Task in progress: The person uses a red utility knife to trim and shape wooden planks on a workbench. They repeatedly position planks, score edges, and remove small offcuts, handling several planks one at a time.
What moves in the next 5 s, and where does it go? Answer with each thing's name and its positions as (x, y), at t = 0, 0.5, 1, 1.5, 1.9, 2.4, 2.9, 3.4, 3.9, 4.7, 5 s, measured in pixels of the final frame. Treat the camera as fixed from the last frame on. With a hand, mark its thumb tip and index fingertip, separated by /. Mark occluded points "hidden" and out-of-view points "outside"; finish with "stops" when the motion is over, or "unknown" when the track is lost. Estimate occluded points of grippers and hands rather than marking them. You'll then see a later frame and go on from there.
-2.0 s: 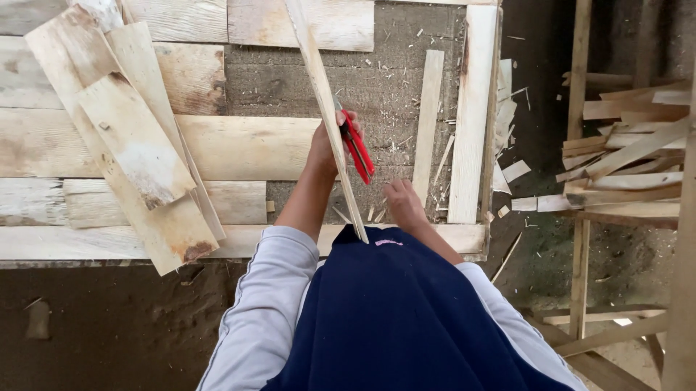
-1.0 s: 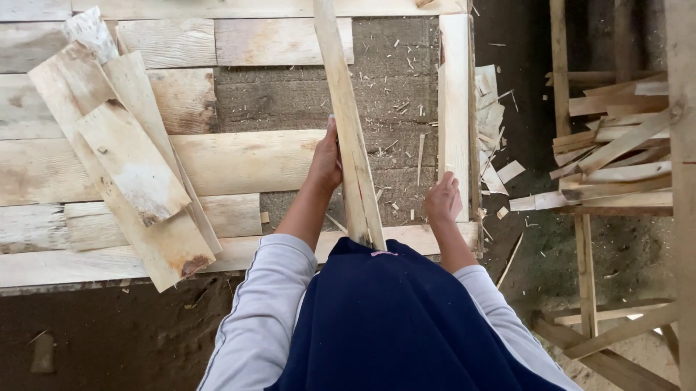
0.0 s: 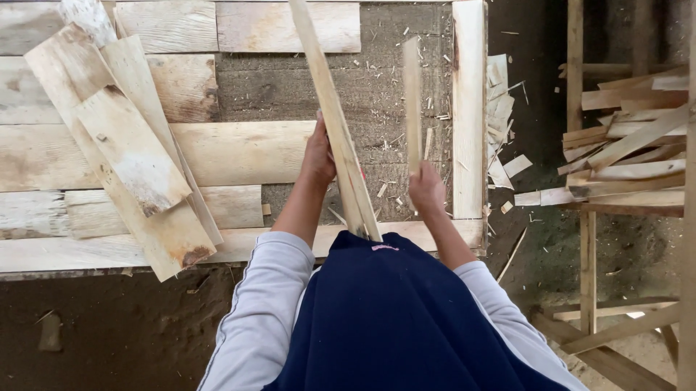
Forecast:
red utility knife: (362, 174) (319, 142) (325, 155) hidden hidden hidden hidden (325, 102) (334, 134) (329, 150) (341, 154)
wide grainy plank with cracked end: (335, 122) (276, 114) (290, 128) (344, 136) (365, 142) (365, 142) (368, 130) (374, 107) (388, 80) (391, 111) (385, 120)
narrow wooden strip: (413, 114) (363, 168) (417, 228) (407, 247) (425, 220) (474, 182) (458, 157) (446, 124) stops
left hand: (322, 114)/(340, 123) (296, 130)/(300, 131) (300, 122)/(306, 135) (333, 129)/(348, 148) (350, 131)/(351, 150) (351, 127)/(350, 144) (341, 114)/(346, 128) (336, 106)/(348, 116) (358, 107)/(359, 117) (343, 113)/(347, 121) (353, 127)/(357, 120)
right hand: (409, 174)/(415, 170) (401, 201)/(405, 196) (476, 247)/(481, 235) (470, 248)/(469, 239) (455, 234)/(457, 226) (463, 216)/(468, 209) (439, 180)/(445, 179) (414, 157)/(415, 147) (409, 145)/(411, 129) (432, 129)/(434, 126) (428, 119)/(433, 114)

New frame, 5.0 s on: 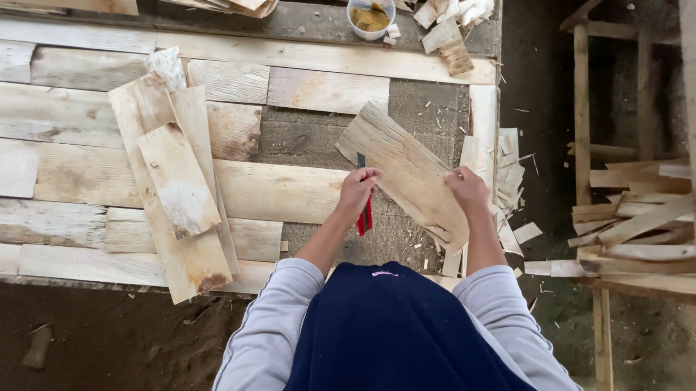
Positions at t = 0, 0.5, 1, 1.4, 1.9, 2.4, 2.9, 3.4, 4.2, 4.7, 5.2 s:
red utility knife: (363, 201) (424, 186) (484, 222) (487, 201) (438, 153) (428, 148) (428, 149) (427, 137) (405, 149) (436, 176) (433, 171)
wide grainy plank with cracked end: (407, 176) (410, 166) (412, 169) (400, 155) (345, 138) (335, 136) (336, 137) (334, 134) (333, 132) (332, 133) (337, 138)
left hand: (377, 179)/(381, 173) (420, 186)/(430, 175) (395, 176)/(388, 159) (397, 169)/(390, 148) (356, 162)/(337, 142) (349, 160)/(329, 143) (351, 163)/(329, 142) (356, 156)/(337, 130) (368, 151)/(349, 127) (371, 154)/(351, 129) (363, 186)/(352, 158)
right hand: (445, 179)/(449, 176) (411, 209)/(419, 200) (471, 222)/(477, 219) (474, 191)/(479, 187) (424, 146)/(429, 141) (416, 142)/(418, 137) (416, 144)/(421, 138) (416, 142)/(420, 134) (395, 161)/(406, 147) (420, 183)/(425, 180) (418, 163)/(421, 158)

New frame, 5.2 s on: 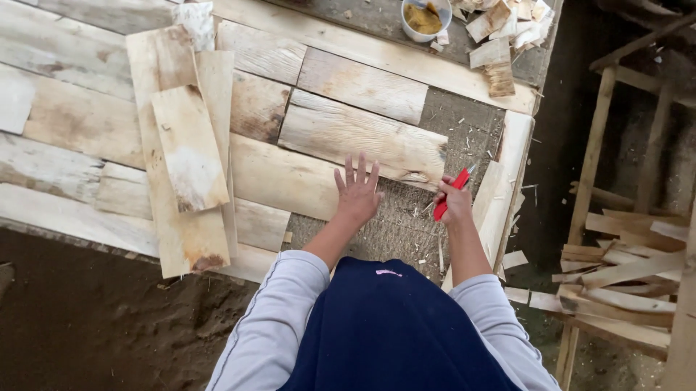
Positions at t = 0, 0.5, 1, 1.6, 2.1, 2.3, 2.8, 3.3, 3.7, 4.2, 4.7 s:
red utility knife: (452, 192) (458, 212) (339, 229) (260, 224) (260, 223) (262, 223) (261, 222) (266, 223) (266, 219) (265, 227) (393, 211)
wide grainy plank with cracked end: (363, 139) (369, 129) (269, 109) (210, 128) (210, 136) (212, 135) (211, 135) (218, 129) (221, 121) (211, 127) (200, 133)
long pale plank with dark knot at end: (177, 153) (177, 153) (177, 153) (184, 159) (167, 156) (167, 157) (161, 157) (160, 151) (133, 141) (60, 108) (309, 115)
left hand: (383, 195)/(377, 164) (359, 189)/(347, 164) (272, 166)/(273, 159) (181, 186)/(165, 183) (181, 183)/(164, 182) (171, 187)/(156, 182) (167, 190)/(154, 180) (152, 180)/(151, 178) (107, 176)/(114, 164) (15, 149)/(4, 134) (262, 132)/(263, 118)
right hand: (439, 181)/(443, 177) (445, 201)/(449, 196) (321, 219)/(332, 209) (241, 211)/(253, 205) (239, 212)/(251, 202) (241, 211)/(253, 201) (240, 211)/(254, 202) (248, 211)/(260, 203) (248, 205)/(258, 198) (249, 216)/(255, 218) (379, 194)/(382, 189)

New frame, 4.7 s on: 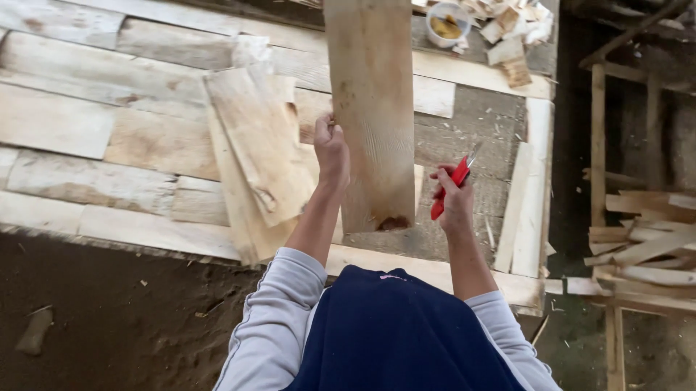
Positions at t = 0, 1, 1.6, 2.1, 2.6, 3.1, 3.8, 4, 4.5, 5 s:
red utility knife: (454, 185) (540, 177) (533, 180) (517, 181) (474, 181) (458, 179) (457, 173) (457, 175) (458, 180) (513, 191)
long pale plank with dark knot at end: (372, 109) (553, 134) (549, 133) (500, 132) (458, 132) (441, 131) (434, 128) (434, 129) (434, 131) (437, 134)
left hand: (335, 126)/(335, 113) (421, 139)/(411, 128) (424, 131)/(429, 132) (385, 124)/(384, 125) (419, 147)/(409, 128) (405, 145)/(392, 125) (401, 145)/(387, 126) (399, 147)/(387, 128) (399, 149)/(387, 129) (402, 152)/(396, 128)
right hand: (439, 171)/(440, 167) (537, 159)/(537, 162) (526, 164)/(527, 167) (512, 166)/(511, 168) (466, 168)/(465, 169) (451, 166)/(450, 166) (450, 160)/(447, 164) (450, 162)/(446, 168) (451, 167)/(444, 174) (503, 197)/(517, 193)

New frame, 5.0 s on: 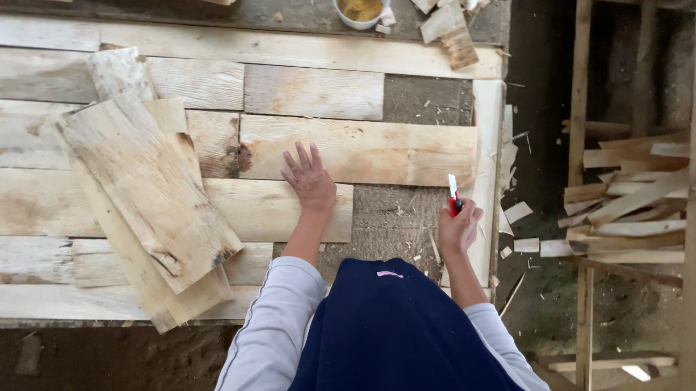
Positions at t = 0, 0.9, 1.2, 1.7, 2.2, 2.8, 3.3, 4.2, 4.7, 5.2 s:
red utility knife: (455, 202) (476, 206) (480, 211) (486, 222) (452, 237) (463, 162) (471, 159) (472, 165) (482, 191) (478, 193)
narrow wooden strip: (457, 237) (466, 242) (469, 240) (493, 235) (445, 239) (417, 243) stops
left hand: (325, 172)/(313, 146) (386, 197)/(388, 171) (387, 196)/(387, 172) (385, 196)/(387, 171) (367, 186)/(377, 167) (358, 185)/(352, 154) (358, 183)/(351, 153) (360, 183)/(351, 152) (411, 189)/(413, 160) (447, 190)/(448, 165)
right hand: (444, 209)/(458, 204) (461, 220)/(477, 219) (467, 224)/(483, 222) (478, 236)/(493, 235) (444, 248)/(451, 238) (458, 175)/(468, 167) (467, 174)/(476, 167) (463, 176)/(476, 172) (462, 203)/(480, 198) (467, 207)/(481, 198)

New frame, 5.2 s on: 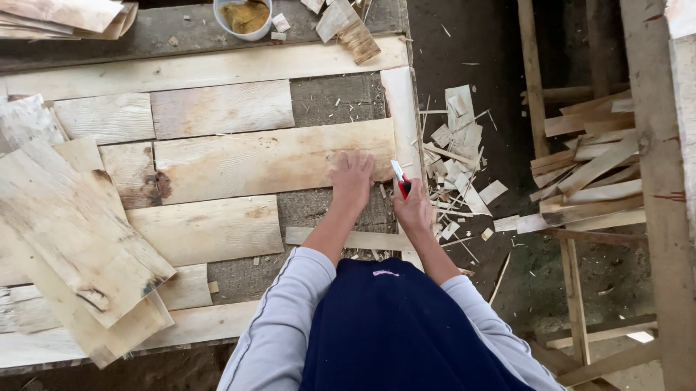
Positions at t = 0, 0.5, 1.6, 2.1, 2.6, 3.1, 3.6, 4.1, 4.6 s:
red utility knife: (402, 182) (407, 171) (396, 166) (399, 192) (400, 217) (401, 174) (398, 178) (400, 179) (406, 176)
left hand: (374, 185)/(371, 159) (373, 181)/(372, 154) (371, 181)/(374, 152) (367, 179)/(375, 151) (376, 183)/(376, 152) (371, 184)/(374, 152) (363, 177)/(375, 151) (362, 176)/(377, 150) (366, 173)/(376, 153)
right hand: (393, 198)/(407, 187) (397, 167)/(404, 169) (389, 163)/(396, 159) (393, 191)/(399, 187) (392, 219)/(401, 215) (392, 158)/(396, 156) (383, 140)/(387, 138) (380, 146)/(389, 141) (387, 137)/(391, 138)

